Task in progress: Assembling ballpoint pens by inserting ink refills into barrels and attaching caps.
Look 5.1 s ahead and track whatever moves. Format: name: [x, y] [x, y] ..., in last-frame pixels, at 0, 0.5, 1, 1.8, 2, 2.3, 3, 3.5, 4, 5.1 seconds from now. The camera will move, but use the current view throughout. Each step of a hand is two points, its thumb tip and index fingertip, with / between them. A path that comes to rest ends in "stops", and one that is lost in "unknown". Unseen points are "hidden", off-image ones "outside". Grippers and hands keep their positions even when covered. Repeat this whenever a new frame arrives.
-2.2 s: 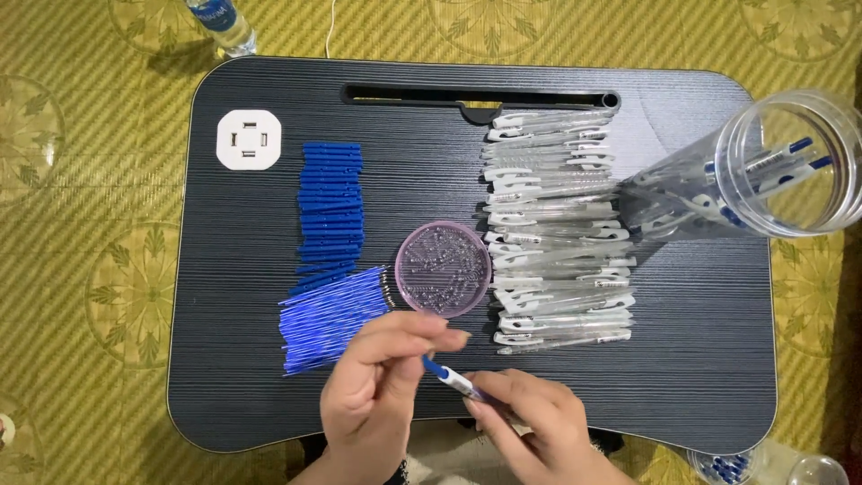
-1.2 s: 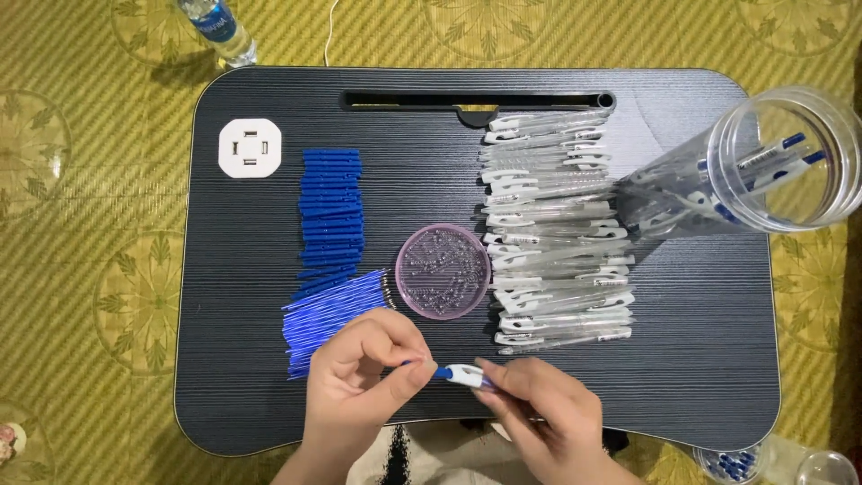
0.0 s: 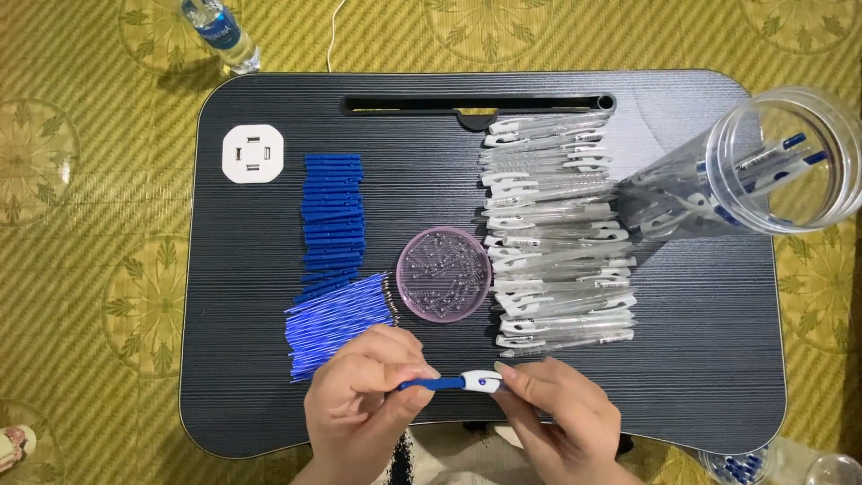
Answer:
clear pen with white clip and blue cap: [496, 384] [503, 463] [485, 395] [499, 477] [479, 429] [477, 388] [471, 422] [473, 379] [488, 388] [507, 458]
left hand: [433, 393]/[409, 393] [442, 417]/[451, 430] [448, 382]/[458, 372] [454, 441]/[462, 448] [446, 399]/[449, 397] [434, 375]/[440, 348] [451, 388]/[466, 390] [432, 371]/[404, 376] [434, 370]/[431, 383] [452, 397]/[472, 396]
right hand: [493, 400]/[499, 375] [494, 446]/[471, 470] [487, 413]/[477, 389] [492, 460]/[469, 472] [487, 433]/[457, 412] [482, 405]/[465, 375] [480, 425]/[450, 421] [473, 390]/[468, 360] [484, 389]/[495, 386] [496, 420]/[476, 460]

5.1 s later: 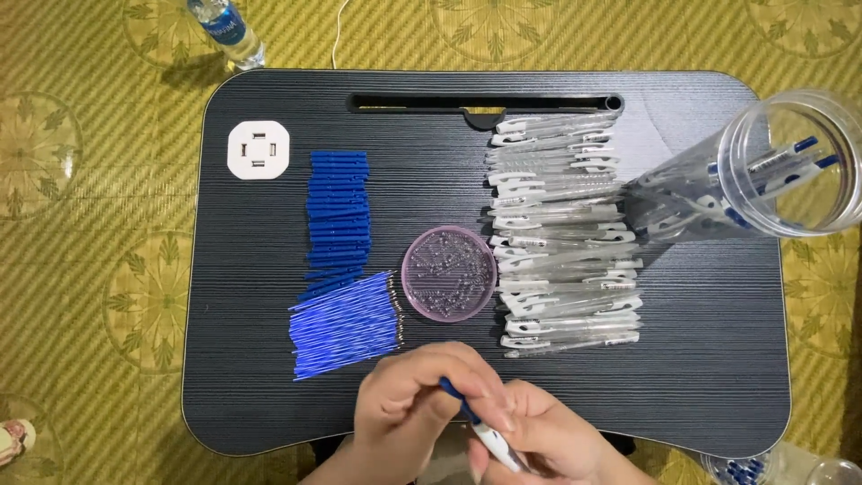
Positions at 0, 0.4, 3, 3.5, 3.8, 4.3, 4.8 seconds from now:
clear pen with white clip and blue cap: [509, 458] [494, 441] [787, 212] [784, 206] [764, 217] stops
clear pen barrel with white clip: [571, 346] [571, 346] [571, 346] [571, 346] [571, 346] [571, 346] [571, 372]
left hand: [459, 394]/[478, 394] [474, 413]/[485, 406] unknown
right hand: [499, 419]/[480, 458] [494, 422]/[472, 436] [809, 258]/[839, 231] [810, 254]/[833, 228] unknown

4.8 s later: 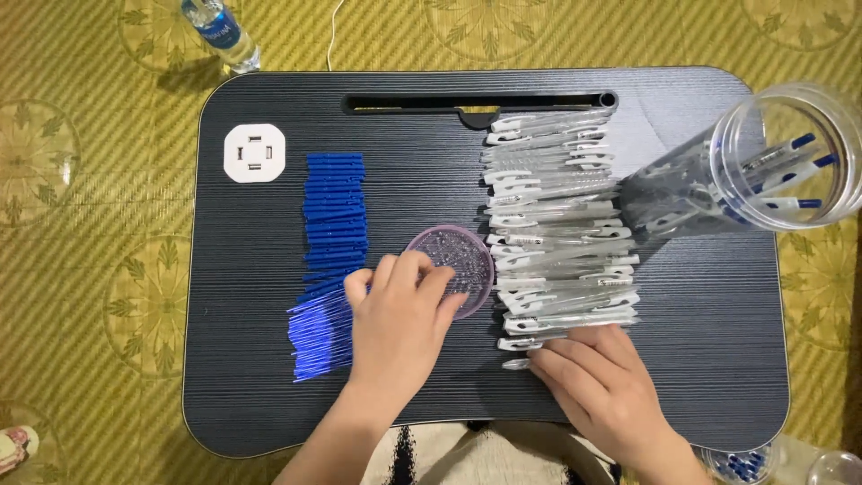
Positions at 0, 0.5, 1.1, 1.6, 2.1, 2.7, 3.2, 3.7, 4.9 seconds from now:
clear pen barrel with white clip: [568, 360] [594, 366] [635, 346] [615, 336] [555, 338] [596, 332] [585, 333] [568, 321] [515, 361]
blue ink refill: hidden hidden hidden hidden hidden hidden [339, 291] [338, 292] [501, 371]
left hand: [460, 296]/[450, 273] [469, 299]/[462, 273] [479, 302]/[485, 292] [495, 348]/[507, 326] [486, 376]/[484, 346] [313, 311]/[287, 299] [302, 323]/[291, 310] [287, 322]/[286, 307] [372, 371]/[355, 346]
right hand: [537, 372]/[534, 353] [585, 370]/[596, 365] [653, 356]/[680, 335] [670, 340]/[660, 326] [599, 329]/[585, 322] [622, 314]/[608, 301] [616, 314]/[600, 300] [603, 312]/[593, 305] [557, 346]/[539, 333]

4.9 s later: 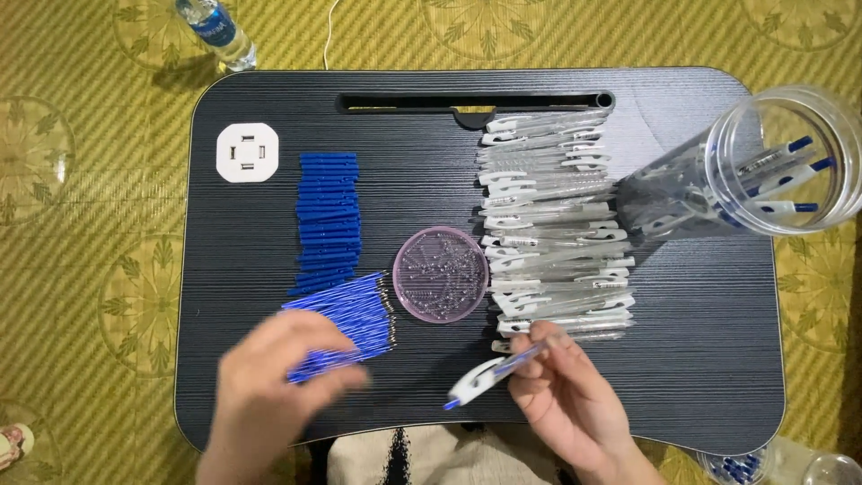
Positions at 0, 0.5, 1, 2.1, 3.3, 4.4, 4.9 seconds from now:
clear pen barrel with white clip: [512, 364] [557, 354] [537, 344] [514, 328] [470, 373] [819, 209] hidden
blue ink refill: [498, 373] [551, 362] [529, 349] [491, 331] [476, 374] [819, 209] hidden
blue pen cap: [323, 280] [323, 280] [320, 280] [384, 337] [384, 355] hidden hidden
left hand: [367, 373]/[350, 348] [309, 296]/[293, 283] [301, 298]/[297, 291] [360, 355]/[355, 342] [400, 365]/[395, 355] [403, 369]/[412, 350] [409, 352]/[415, 339]
right hand: [554, 348]/[536, 335] [588, 337]/[576, 320] [578, 330]/[565, 314] [562, 329]/[550, 313] [529, 370]/[517, 407] outside [559, 371]/[555, 344]

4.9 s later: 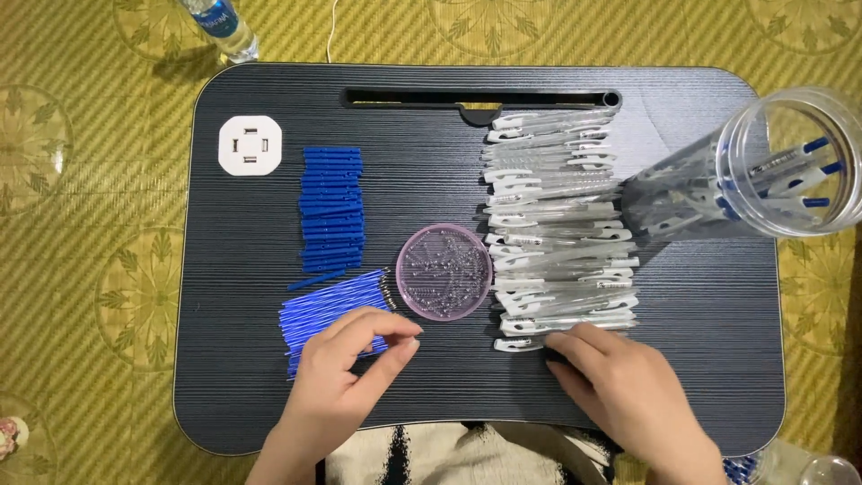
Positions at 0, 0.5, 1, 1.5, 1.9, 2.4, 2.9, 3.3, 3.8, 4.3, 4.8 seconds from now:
clear pen barrel with white clip: [558, 341] [553, 365] [547, 361] [503, 364] [507, 367] [544, 372] [541, 370] [538, 369] [536, 370] [517, 356] [514, 356]
blue pen cap: [318, 280] [318, 280] [318, 280] [318, 280] [318, 280] [318, 280] [311, 279] [274, 263] [268, 269] [308, 327] [329, 326]
blue ink refill: hidden hidden hidden hidden hidden hidden [333, 286] [333, 286] [325, 290] [407, 351] [413, 353]
left hand: [411, 351]/[417, 337] [432, 298]/[437, 282] [445, 293]/[445, 287] [468, 322]/[467, 309] [478, 345]/[479, 332] [320, 293]/[301, 278] [299, 289]/[292, 283] [288, 300]/[299, 285] [301, 304]/[297, 300] [345, 362]/[342, 351] [353, 367]/[348, 353]
right hand: [559, 371]/[555, 345] [552, 374]/[550, 355] [548, 375]/[541, 355] [505, 379]/[496, 345] [506, 381]/[499, 344] [529, 377]/[542, 358] [527, 376]/[538, 359] [526, 376]/[535, 357] [523, 376]/[532, 358] [514, 367]/[504, 337] [514, 360]/[503, 339]

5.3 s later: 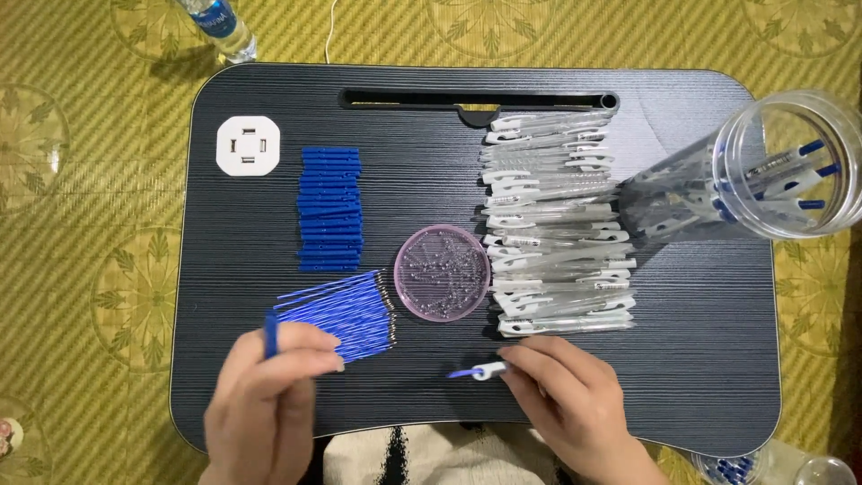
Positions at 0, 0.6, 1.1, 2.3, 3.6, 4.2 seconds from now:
clear plastic jar: [750, 179] [750, 179] [750, 179] [750, 179] [750, 179] [780, 187]
clear pen barrel with white clip: [515, 365] [509, 366] [502, 373] [488, 461] hidden hidden
blue pen cap: [271, 337] [414, 388] [432, 377] [430, 441] hidden hidden
left hand: [321, 373]/[330, 361] [401, 400]/[404, 377] [398, 399]/[421, 360] [418, 445]/[422, 432] [417, 405]/[430, 379] [415, 401]/[423, 377]
right hand: [507, 374]/[508, 355] [504, 376]/[499, 350] [497, 380]/[487, 355] [485, 461]/[458, 475] outside/[832, 272] [755, 234]/[818, 242]

